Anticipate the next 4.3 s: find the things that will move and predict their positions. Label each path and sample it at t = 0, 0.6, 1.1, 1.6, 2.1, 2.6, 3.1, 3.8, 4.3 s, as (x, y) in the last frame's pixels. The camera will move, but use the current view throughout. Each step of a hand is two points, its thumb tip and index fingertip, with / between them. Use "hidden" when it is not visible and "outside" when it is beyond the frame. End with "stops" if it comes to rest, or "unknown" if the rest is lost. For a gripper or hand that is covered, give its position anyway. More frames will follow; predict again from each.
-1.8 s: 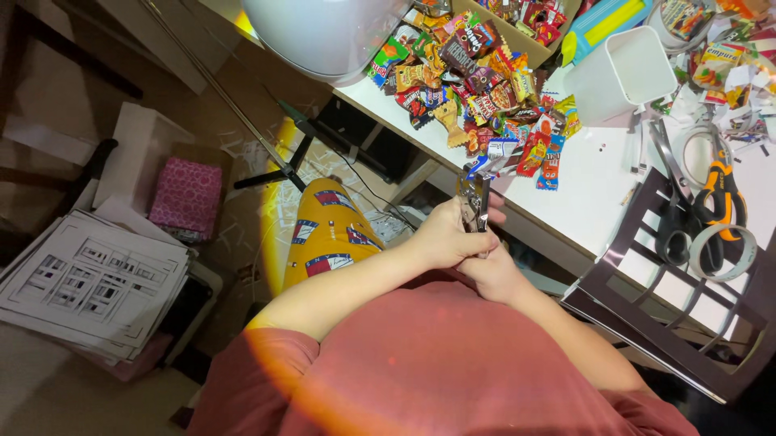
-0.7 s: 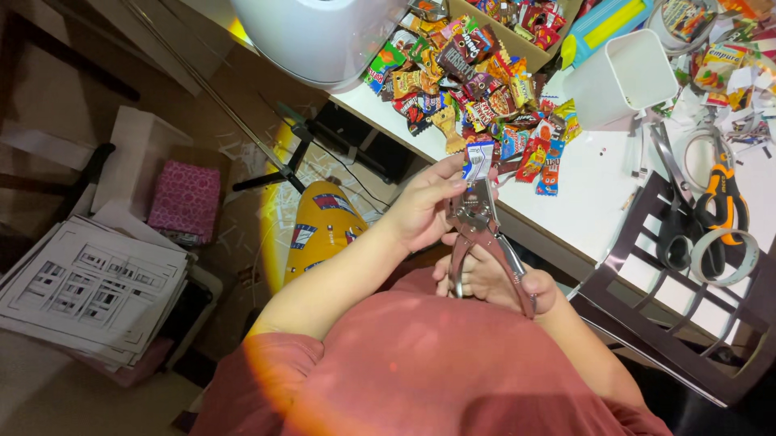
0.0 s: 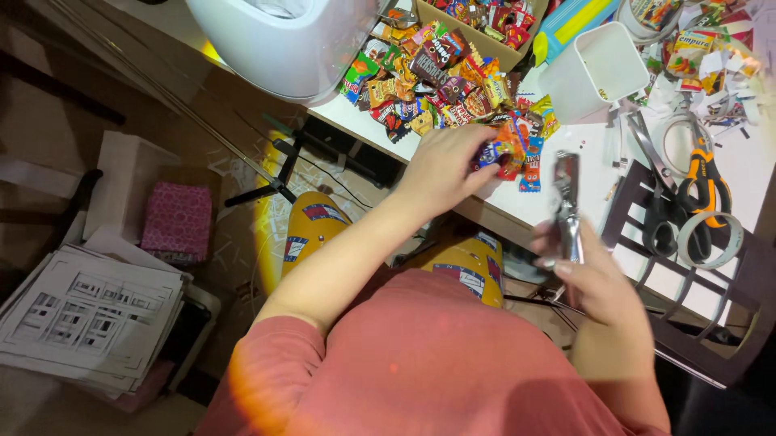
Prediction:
chrome eyelet punch pliers: (567, 208) (572, 165) (569, 160) (570, 157) (570, 157) (570, 157) (570, 157) (571, 164) (584, 182)
royal blue and white mini snack packet: (490, 154) (506, 135) (518, 126) stops
blue and black mini snack packet with red picture: hidden hidden hidden hidden outside (546, 178) (495, 192) (476, 187) (463, 170)
left hand: (497, 168)/(495, 137) (511, 163)/(512, 111) (517, 193)/(525, 140) (507, 178)/(515, 155) (509, 166)/(514, 156) (508, 206)/(508, 176) (489, 200)/(489, 176) (478, 204)/(470, 169) (467, 185)/(451, 154)
right hand: (556, 266)/(546, 222) (546, 209)/(600, 170) (560, 168)/(575, 136) (537, 21)/(513, 9) outside (570, 186)/(587, 169) (508, 208)/(503, 204) (532, 215)/(595, 170) (593, 235)/(602, 180)

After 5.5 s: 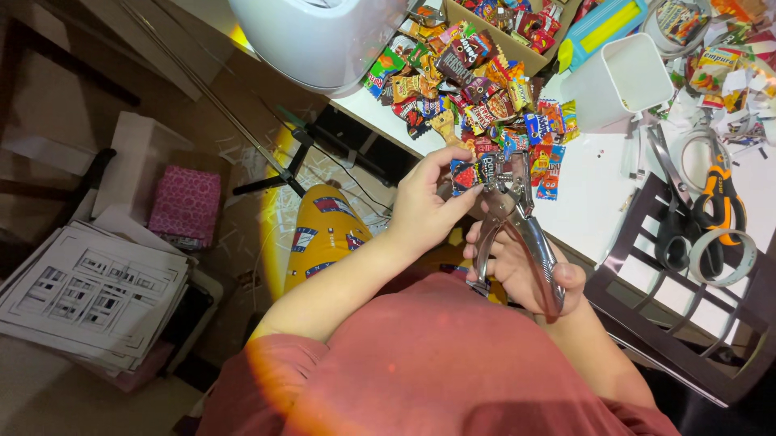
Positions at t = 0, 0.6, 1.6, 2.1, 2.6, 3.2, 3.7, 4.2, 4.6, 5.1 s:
chrome eyelet punch pliers: (509, 203) (514, 200) (523, 199) (539, 189) (602, 186) (600, 174) stops
blue and black mini snack packet with red picture: (474, 173) (472, 175) (479, 181) (453, 163) (470, 177) (467, 180) (450, 177) (447, 167) (463, 174) (463, 187)
left hand: (478, 185)/(466, 153) (479, 190)/(466, 159) (482, 191)/(471, 163) (463, 174)/(446, 144) (471, 193)/(457, 161) (471, 195)/(455, 160) (456, 190)/(439, 157) (454, 181)/(437, 152) (467, 186)/(449, 155) (467, 200)/(454, 170)
right hand: (561, 282)/(481, 206) (568, 283)/(483, 211) (601, 266)/(488, 210) (591, 260)/(517, 204) (567, 224)/(616, 195) (666, 87)/(661, 61) (600, 113)/(611, 108) (657, 76)/(648, 67) (504, 179)/(510, 172) (488, 191)/(491, 186)

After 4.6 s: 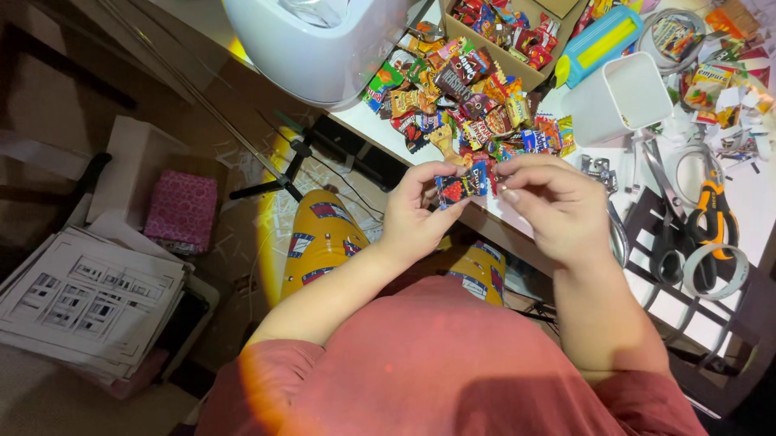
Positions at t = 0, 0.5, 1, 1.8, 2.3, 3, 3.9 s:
chrome eyelet punch pliers: (599, 179) (599, 179) (599, 179) (599, 179) (599, 185) (632, 195) (458, 238)
blue and black mini snack packet with red picture: (462, 187) (463, 200) (466, 208) (466, 203) (459, 197) (450, 189) (433, 179)
left hand: (467, 198)/(449, 168) (467, 213)/(454, 184) (466, 220)/(460, 198) (472, 206)/(472, 185) (469, 210)/(464, 184) (455, 194)/(461, 180) (436, 183)/(452, 168)
right hand: (504, 192)/(509, 186) (487, 203)/(490, 198) (481, 209)/(489, 192) (490, 211)/(482, 212) (547, 219)/(616, 192) (703, 271)/(590, 192) (533, 313)/(450, 267)

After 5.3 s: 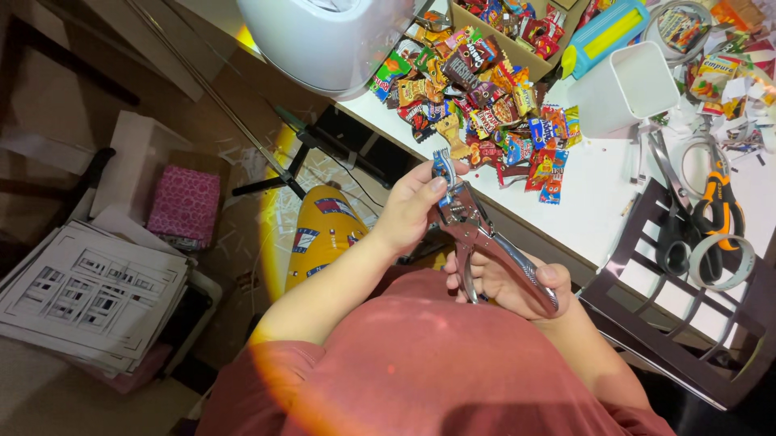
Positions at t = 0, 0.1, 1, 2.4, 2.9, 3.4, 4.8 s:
chrome eyelet punch pliers: (466, 220) (465, 221) (467, 223) (465, 202) (481, 217) (479, 209) (608, 179)
blue and black mini snack packet with red picture: (446, 173) (446, 174) (441, 174) (445, 160) (474, 176) (469, 154) (520, 133)
left hand: (443, 178)/(463, 165) (443, 179)/(462, 165) (438, 179)/(460, 169) (503, 263)/(495, 200) (501, 270)/(501, 231) (498, 244)/(480, 198) (525, 150)/(518, 114)
right hand: (548, 281)/(458, 253) (548, 281)/(459, 251) (534, 286)/(463, 239) (475, 266)/(470, 222) (455, 276)/(452, 240) (466, 280)/(458, 252) (573, 240)/(637, 194)

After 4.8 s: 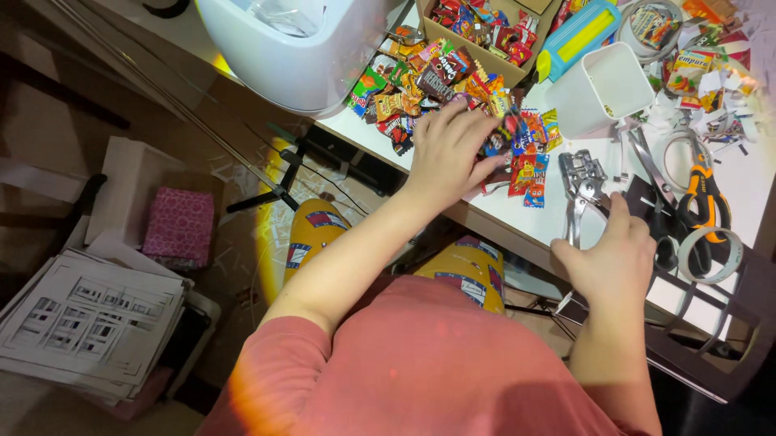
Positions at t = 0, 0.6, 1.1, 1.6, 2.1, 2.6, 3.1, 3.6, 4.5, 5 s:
chrome eyelet punch pliers: (584, 185) (581, 174) (571, 189) (571, 189) (571, 189) (571, 189) (571, 189) (577, 184) (452, 303) (454, 329)
yellow and brown mini snack packet: hidden hidden hidden hidden outside (526, 169) (476, 226) (448, 226) (419, 209) (427, 227)
left hand: (505, 158)/(495, 123) (454, 145)/(470, 140) (469, 154)/(475, 145) (469, 159)/(480, 141) (469, 158)/(476, 144) (461, 163)/(471, 145) (475, 234)/(474, 197) (446, 237)/(441, 201) (427, 224)/(408, 185) (430, 240)/(423, 196)
right hand: (559, 244)/(619, 194) (544, 214)/(601, 185) (534, 87)/(535, 58) (477, 4)/outside outside (537, 180)/(531, 187) (490, 241)/(486, 243) (533, 218)/(595, 179) (535, 329)/(437, 253) (533, 373)/(439, 270)

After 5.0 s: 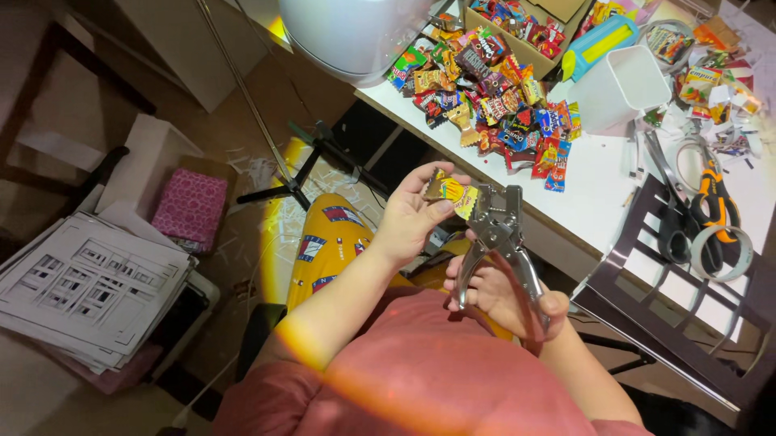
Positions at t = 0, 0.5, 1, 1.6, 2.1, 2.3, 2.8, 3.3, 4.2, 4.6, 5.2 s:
chrome eyelet punch pliers: (497, 228) (507, 251) (500, 248) (508, 241) (510, 234) (512, 233) (513, 228) (509, 225) (519, 209) (517, 213) (620, 187)
yellow and brown mini snack packet: (452, 193) (468, 214) (462, 215) (462, 217) (464, 215) (465, 214) (464, 214) (464, 212) (472, 200) (474, 206) (451, 178)
left hand: (455, 204)/(450, 165) (475, 232)/(462, 193) (473, 233)/(457, 193) (471, 230)/(455, 194) (474, 229)/(457, 196) (475, 228)/(458, 194) (475, 225)/(458, 194) (473, 225)/(456, 194) (478, 213)/(464, 181) (473, 216)/(479, 185) (455, 196)/(439, 162)
right hand: (556, 318)/(463, 229) (557, 336)/(467, 247) (564, 329)/(471, 245) (586, 318)/(467, 250) (587, 306)/(470, 250) (588, 305)/(472, 249) (581, 304)/(475, 250) (557, 307)/(479, 253) (563, 291)/(481, 240) (551, 302)/(489, 245) (597, 237)/(638, 195)

